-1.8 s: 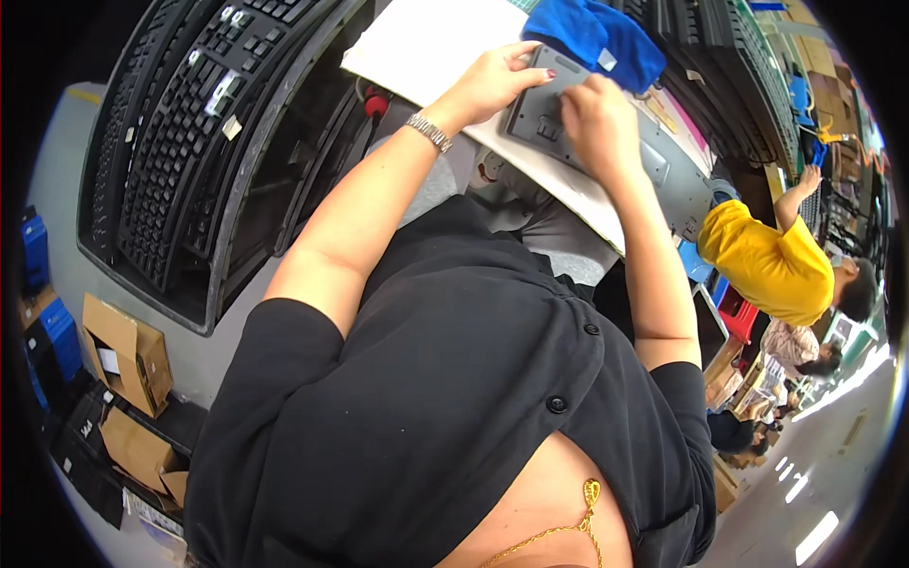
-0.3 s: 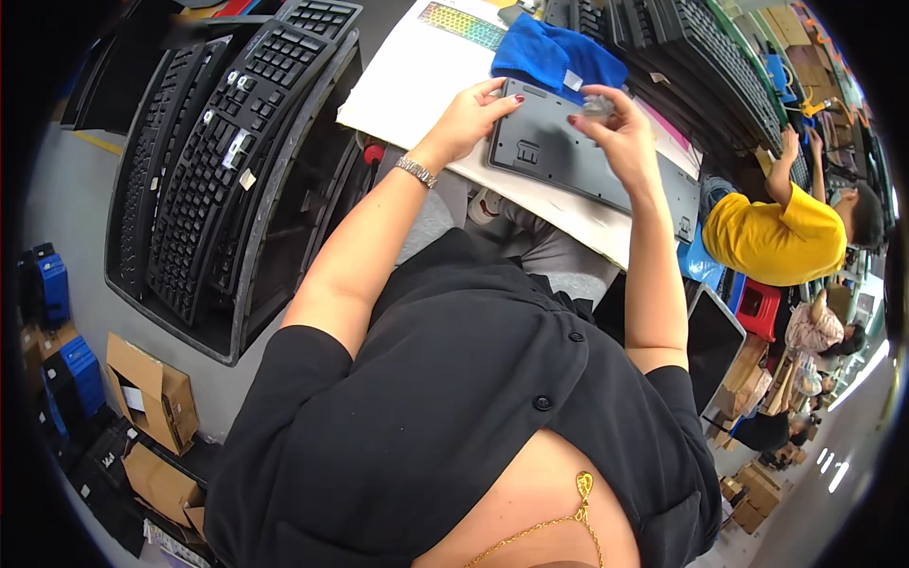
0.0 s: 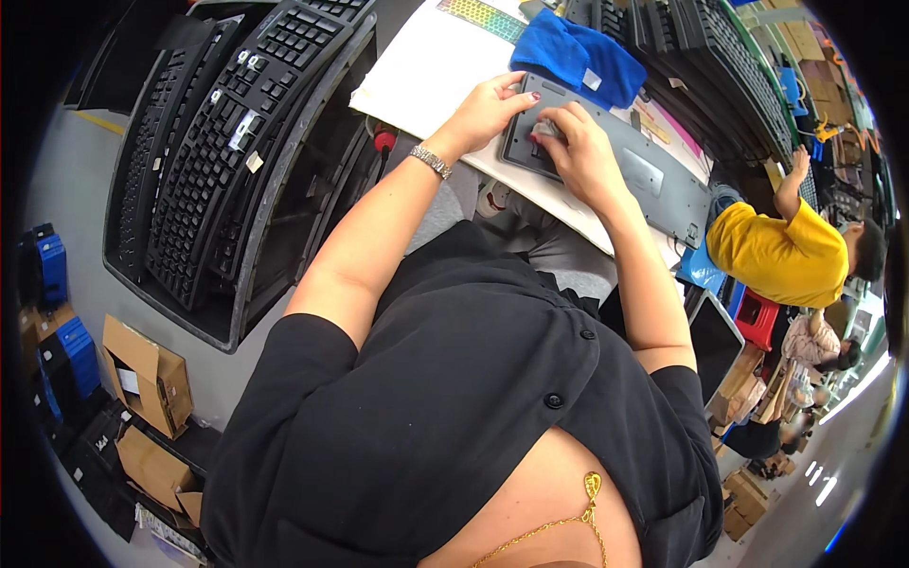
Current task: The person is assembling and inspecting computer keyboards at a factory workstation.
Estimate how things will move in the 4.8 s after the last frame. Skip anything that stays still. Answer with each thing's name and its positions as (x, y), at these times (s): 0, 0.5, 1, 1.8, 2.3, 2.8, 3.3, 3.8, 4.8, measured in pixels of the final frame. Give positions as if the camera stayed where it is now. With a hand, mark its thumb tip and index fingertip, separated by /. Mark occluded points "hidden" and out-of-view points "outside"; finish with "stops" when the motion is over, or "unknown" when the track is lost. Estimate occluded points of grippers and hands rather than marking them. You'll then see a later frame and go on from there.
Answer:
small gray scrubbing pad: (545, 131) (567, 95) (555, 107) (540, 113) (568, 108) (575, 105) (595, 110) (561, 118) (558, 104)
right hand: (546, 130)/(551, 115) (545, 117)/(550, 108) (551, 106)/(558, 99) (551, 102)/(559, 101) (555, 113)/(563, 113) (547, 122)/(555, 120) (590, 119)/(589, 112) (562, 128)/(561, 111) (562, 121)/(562, 112)

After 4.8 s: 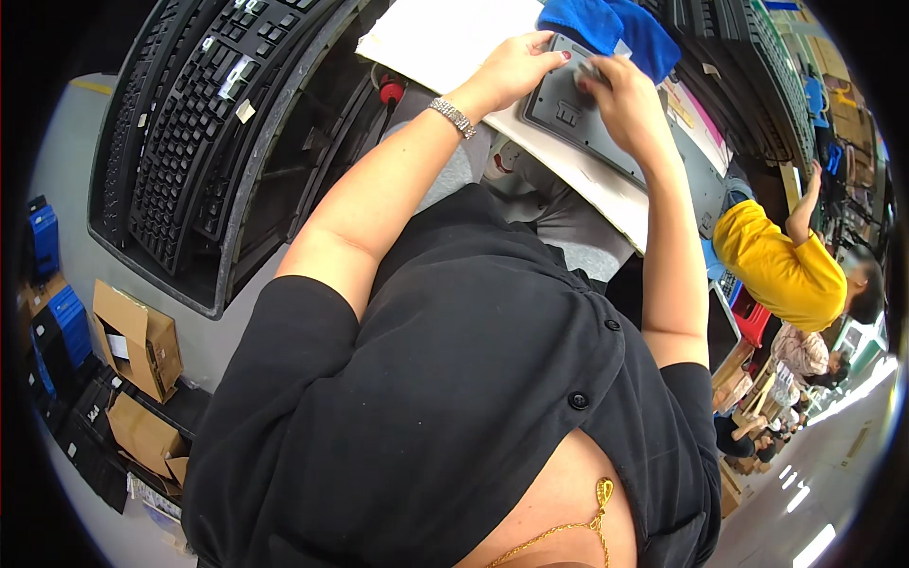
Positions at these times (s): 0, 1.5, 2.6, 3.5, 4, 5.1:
small gray scrubbing pad: (587, 72) (589, 99) (578, 76) (588, 107) (603, 84) (678, 76)
right hand: (590, 91)/(590, 81) (590, 98)/(587, 87) (584, 92)/(582, 77) (582, 106)/(579, 92) (599, 96)/(601, 83) (733, 155)/(751, 162)

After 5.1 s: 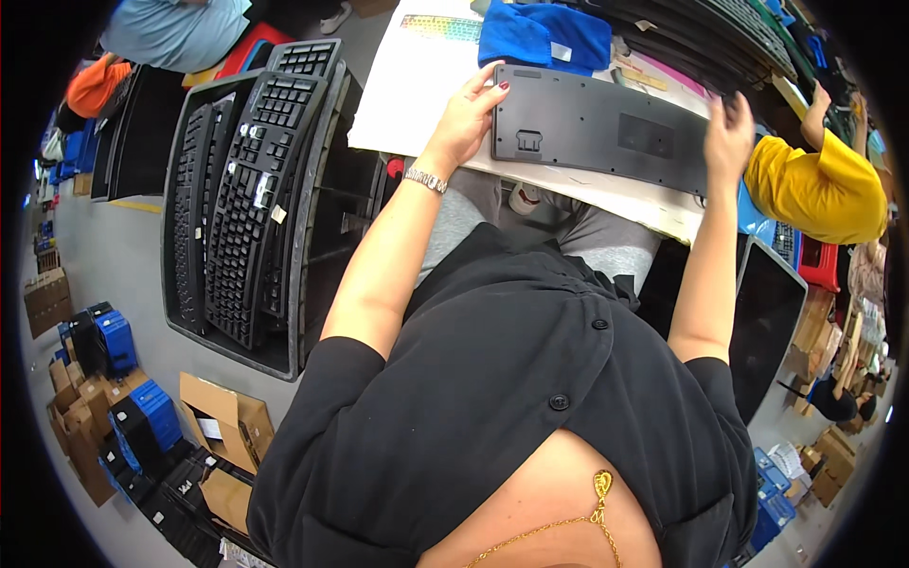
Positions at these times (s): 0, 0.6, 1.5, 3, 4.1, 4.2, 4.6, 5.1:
black wired keyboard: (611, 132) (631, 140) (617, 133) (624, 138) (613, 134) (619, 132) (613, 124) (605, 116)
left hand: (501, 94)/(498, 70) (542, 123)/(511, 67) (529, 92)/(493, 57) (477, 115)/(529, 112) (451, 146)/(480, 106) (458, 142)/(484, 103) (462, 134)/(472, 96) (455, 129)/(462, 93)
right hand: (710, 100)/(733, 98) (762, 157)/(751, 154) (748, 145)/(731, 153) (751, 130)/(724, 132) (755, 147)/(719, 141) (751, 160)/(726, 154) (717, 208)/(714, 178) (720, 180)/(723, 180)

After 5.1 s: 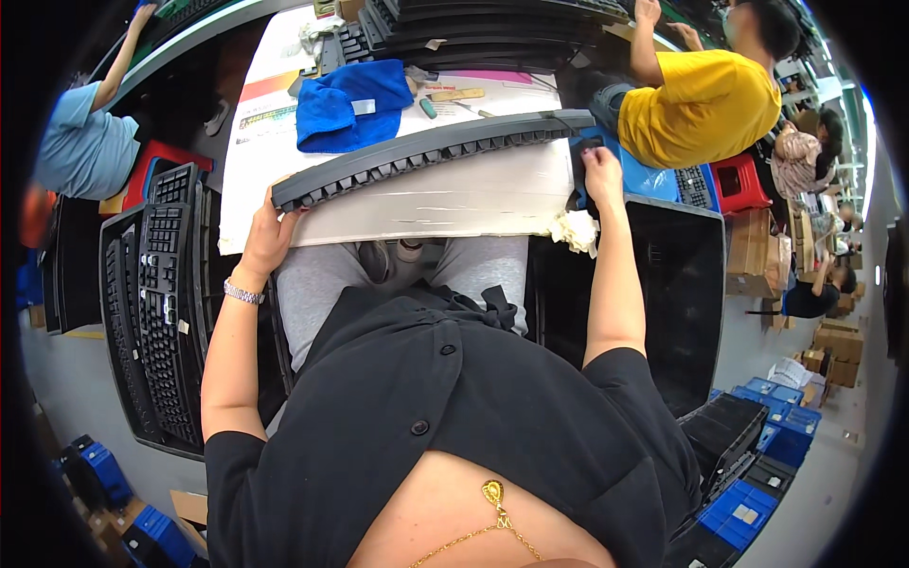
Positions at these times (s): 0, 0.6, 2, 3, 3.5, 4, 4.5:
black wired keyboard: (426, 146) (426, 139) (419, 126) (442, 129) (420, 163) (427, 156) (427, 161)
left hand: (297, 213)/(292, 180) (293, 203)/(289, 178) (262, 166)/(274, 164) (280, 163)/(295, 176) (263, 183)/(269, 193) (324, 168)/(329, 163) (341, 168)/(337, 166)
right hand: (580, 154)/(586, 152) (582, 106)/(585, 116) (568, 77)/(566, 93) (580, 102)/(571, 116) (545, 138)/(546, 153) (551, 140)/(553, 155) (550, 147)/(552, 153)

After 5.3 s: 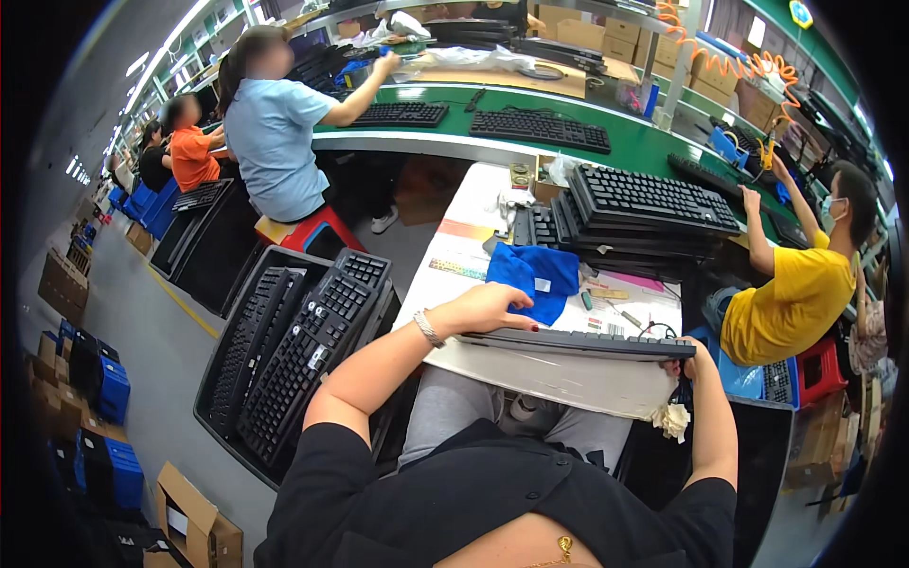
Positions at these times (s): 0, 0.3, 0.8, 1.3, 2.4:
black wired keyboard: (579, 344) (573, 348) (561, 377) (554, 383) (550, 394)
left hand: (531, 334)/(527, 313) (537, 363)/(549, 333) (516, 395)/(549, 382) (508, 401)/(543, 390) (484, 399)/(519, 386)
right hand: (666, 351)/(665, 355) (660, 349)/(662, 357) (612, 354)/(617, 340) (581, 362)/(590, 346) (563, 369)/(580, 358)

